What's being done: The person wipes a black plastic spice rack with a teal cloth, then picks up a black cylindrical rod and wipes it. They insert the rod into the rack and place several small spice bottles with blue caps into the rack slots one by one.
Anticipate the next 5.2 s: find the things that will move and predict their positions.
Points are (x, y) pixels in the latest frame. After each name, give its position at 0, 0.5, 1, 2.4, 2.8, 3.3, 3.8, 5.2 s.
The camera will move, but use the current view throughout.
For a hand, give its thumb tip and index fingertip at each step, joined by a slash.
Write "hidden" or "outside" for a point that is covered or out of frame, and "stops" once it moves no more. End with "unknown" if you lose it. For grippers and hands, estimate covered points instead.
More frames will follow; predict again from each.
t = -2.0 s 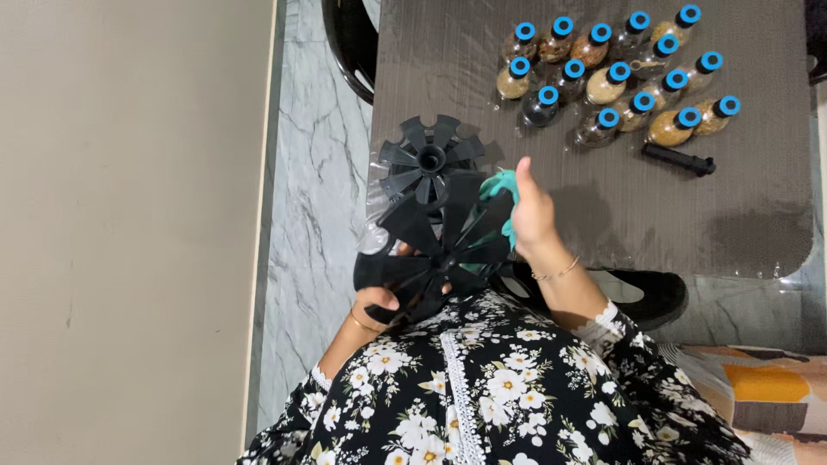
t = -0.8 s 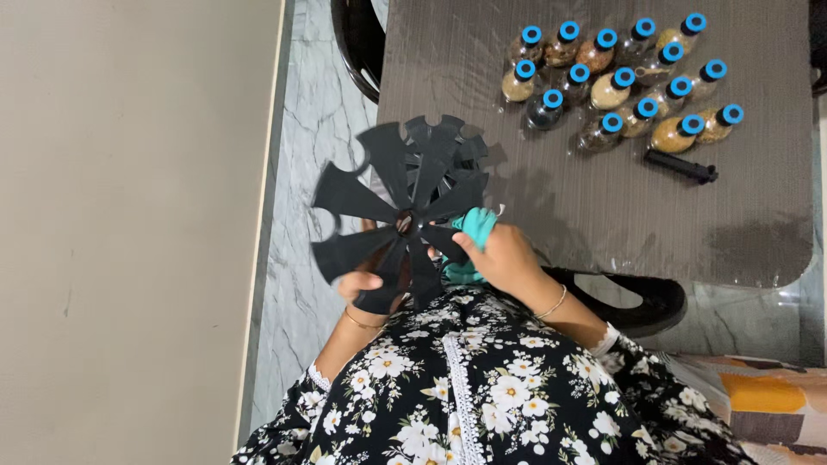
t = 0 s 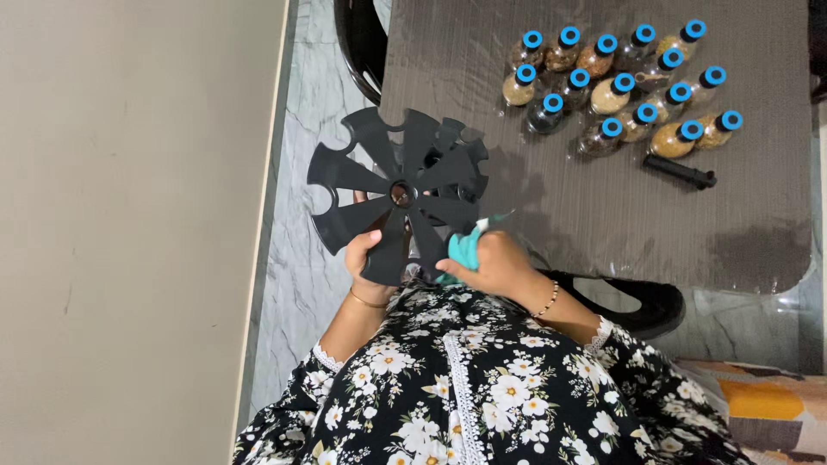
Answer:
black slotted spice rack disc: (401, 194) (377, 198) (425, 192) (425, 222) (429, 230) (433, 242) (416, 195) (414, 226)
teal cloth: (465, 248) (441, 246) (440, 205) (491, 220) (518, 206) (517, 208) (475, 255) (455, 211)
left hand: (374, 235)/(364, 180) (352, 207)/(358, 182) (394, 242)/(440, 206) (404, 260)/(411, 231) (401, 269)/(418, 197) (406, 255)/(360, 182) (386, 214)/(411, 201) (405, 239)/(428, 211)
right hand: (440, 266)/(471, 263) (432, 272)/(419, 251) (412, 254)/(407, 232) (471, 205)/(461, 189) (507, 194)/(498, 174) (460, 230)/(476, 199) (424, 275)/(431, 259) (460, 207)/(468, 183)

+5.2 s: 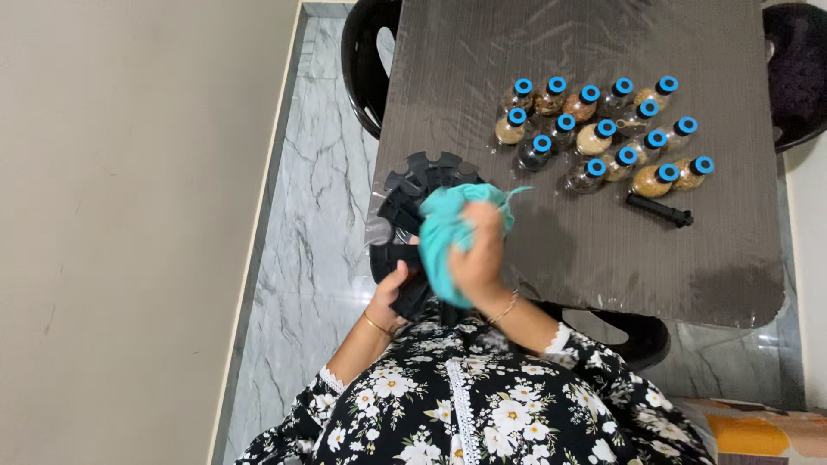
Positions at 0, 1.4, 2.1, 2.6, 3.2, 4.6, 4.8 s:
black slotted spice rack disc: (411, 248) (442, 260) (444, 270) (449, 247) (443, 252) (438, 289) (434, 275)
teal cloth: (452, 235) (451, 251) (468, 209) (445, 268) (454, 274) (464, 263) (458, 274)
left hand: (402, 261)/(424, 234) (412, 252)/(416, 195) (403, 265)/(438, 234) (395, 247)/(432, 195) (409, 247)/(434, 200) (441, 326)/(444, 230) (425, 316)/(430, 225)
right hand: (457, 232)/(466, 209) (458, 261)/(453, 241) (483, 184)/(485, 170) (441, 269)/(430, 237) (446, 273)/(444, 264) (456, 242)/(457, 238) (447, 263)/(451, 260)

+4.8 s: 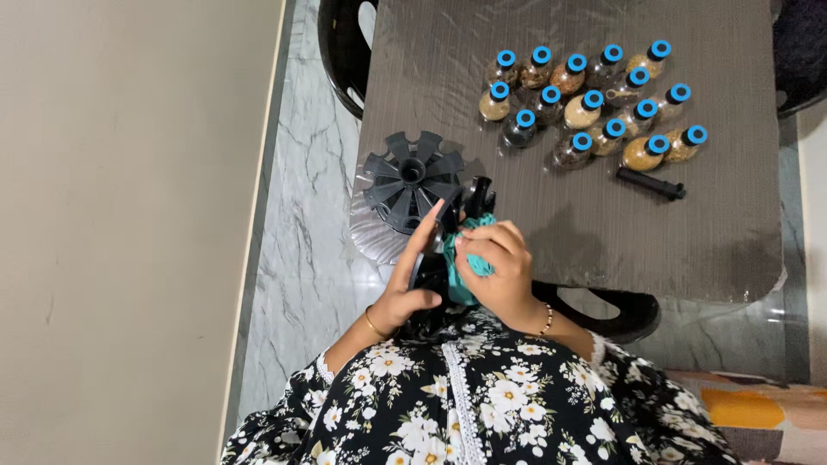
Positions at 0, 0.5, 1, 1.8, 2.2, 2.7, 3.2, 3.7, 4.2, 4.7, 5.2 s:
black slotted spice rack disc: (443, 258) (453, 270) (449, 266) (452, 268) (444, 259) (435, 256) (435, 246) (415, 223) (397, 205) (411, 207) (410, 205)
teal cloth: (468, 258) (498, 216) (486, 231) (517, 235) (519, 231) (495, 267) (505, 262) (471, 277) (475, 270) (439, 285) (455, 283)
left hand: (434, 300)/(439, 208) (420, 310)/(440, 213) (420, 303)/(427, 208) (385, 285)/(416, 203) (378, 279)/(404, 200) (370, 272)/(390, 203) (374, 265)/(385, 187) (355, 269)/(351, 182) (345, 259)/(327, 173) (375, 277)/(346, 175) (389, 251)/(368, 162)
right hand: (456, 247)/(461, 243) (490, 211)/(500, 201) (471, 227)/(487, 222) (516, 241)/(511, 225) (522, 230)/(518, 216) (489, 273)/(493, 263) (499, 261)/(502, 255) (466, 273)/(472, 263) (466, 262)/(473, 252) (429, 274)/(442, 268) (449, 280)/(451, 267)

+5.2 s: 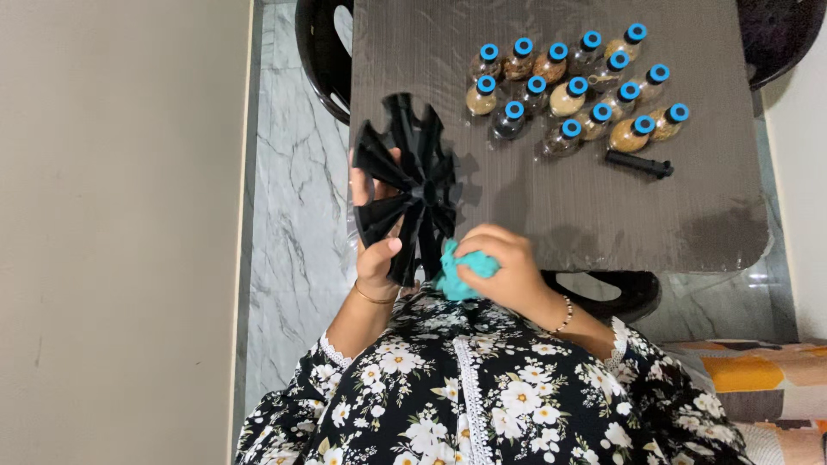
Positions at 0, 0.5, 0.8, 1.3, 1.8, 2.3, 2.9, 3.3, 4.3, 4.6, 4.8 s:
black slotted spice rack disc: (411, 194) (445, 209) (454, 219) (456, 229) (446, 238) (466, 246) (474, 234) (438, 227) (419, 211) (428, 225) (433, 233)
teal cloth: (464, 269) (462, 255) (456, 269) (465, 246) (504, 252) (486, 237) (456, 249) (483, 305) (417, 200) (415, 156) (419, 185)
left hand: (396, 243)/(363, 156) (424, 221)/(413, 157) (420, 234)/(430, 167) (410, 226)/(436, 170) (420, 246)/(423, 169) (482, 280)/(472, 186) (441, 287)/(469, 191) (442, 235)/(423, 176) (451, 254)/(410, 182) (451, 252)/(419, 189) (441, 257)/(418, 197)
right hand: (457, 266)/(458, 253) (437, 295)/(421, 282) (447, 273)/(439, 260) (449, 236)/(457, 224) (500, 233)/(502, 218) (489, 232)/(480, 214) (452, 284)/(442, 269) (491, 315)/(488, 319) (444, 229)/(408, 223) (414, 151)/(389, 154) (414, 202)/(401, 170)

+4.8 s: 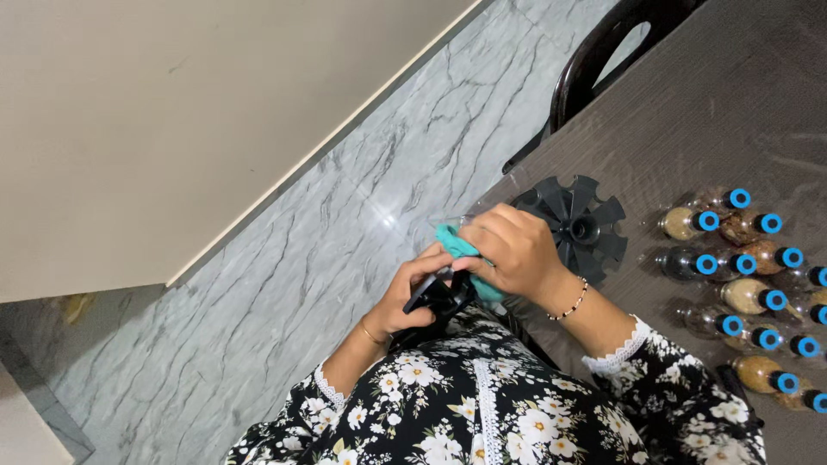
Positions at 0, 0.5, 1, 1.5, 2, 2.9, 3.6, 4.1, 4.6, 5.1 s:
black slotted spice rack disc: (442, 294) (451, 298) (460, 291) (479, 303) (511, 327) (548, 277) (540, 209) (580, 223) (537, 198) (535, 189)
teal cloth: (465, 256) (487, 239) (555, 226) (576, 265) (558, 307) (515, 344) (596, 293) (633, 289) stops
small black flared cap: (583, 231) (583, 231) (583, 231) (583, 231) (583, 231) (583, 231) (583, 231) (558, 240) (540, 246) (631, 261)
left hand: (432, 317)/(455, 258) (426, 318)/(457, 255) (398, 318)/(429, 254) (394, 307)/(433, 247) (402, 307)/(458, 255) (465, 261)/(481, 199) (458, 233)/(467, 205) (486, 275)/(527, 231) (479, 233)/(521, 216) (485, 231)/(524, 213)
right hand: (451, 265)/(463, 233) (475, 272)/(503, 225) (554, 224)/(556, 226) (616, 232)/(591, 221) (575, 292)/(551, 287) (521, 321)/(521, 299) (598, 283)/(610, 288) (539, 266)/(550, 247) (492, 245)/(510, 234) (548, 259)/(552, 262)

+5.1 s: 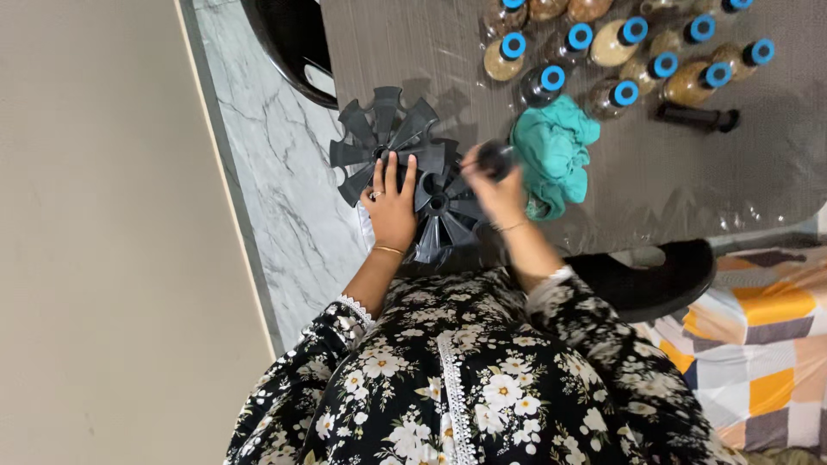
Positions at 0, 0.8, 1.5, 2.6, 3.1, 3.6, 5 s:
black slotted spice rack disc: (385, 149) (414, 128) (351, 100) (415, 72) stops
teal cloth: (554, 155) (554, 155) (554, 155) (530, 147) (553, 221) (504, 220) (450, 199)
black cylindrical rod: (696, 118) (696, 118) (668, 123) (468, 177) (459, 192) (486, 218) (423, 201)
small black flared cap: (495, 160) (630, 121) (642, 180) stops
small black washer ring: hidden hidden hidden (470, 145) (466, 164) (510, 168) (491, 124)
left hand: (402, 196)/(412, 155) (390, 211)/(398, 171) (338, 163)/(337, 131) (456, 165)/(464, 140) (453, 170)/(469, 176) (487, 206)/(499, 198) (436, 163)/(439, 146)
right hand: (468, 169)/(473, 168) (623, 138)/(658, 113) (658, 143)/(682, 135) (506, 185)/(524, 159) (574, 200)/(568, 192) (517, 171)/(520, 171) (448, 232)/(459, 190)

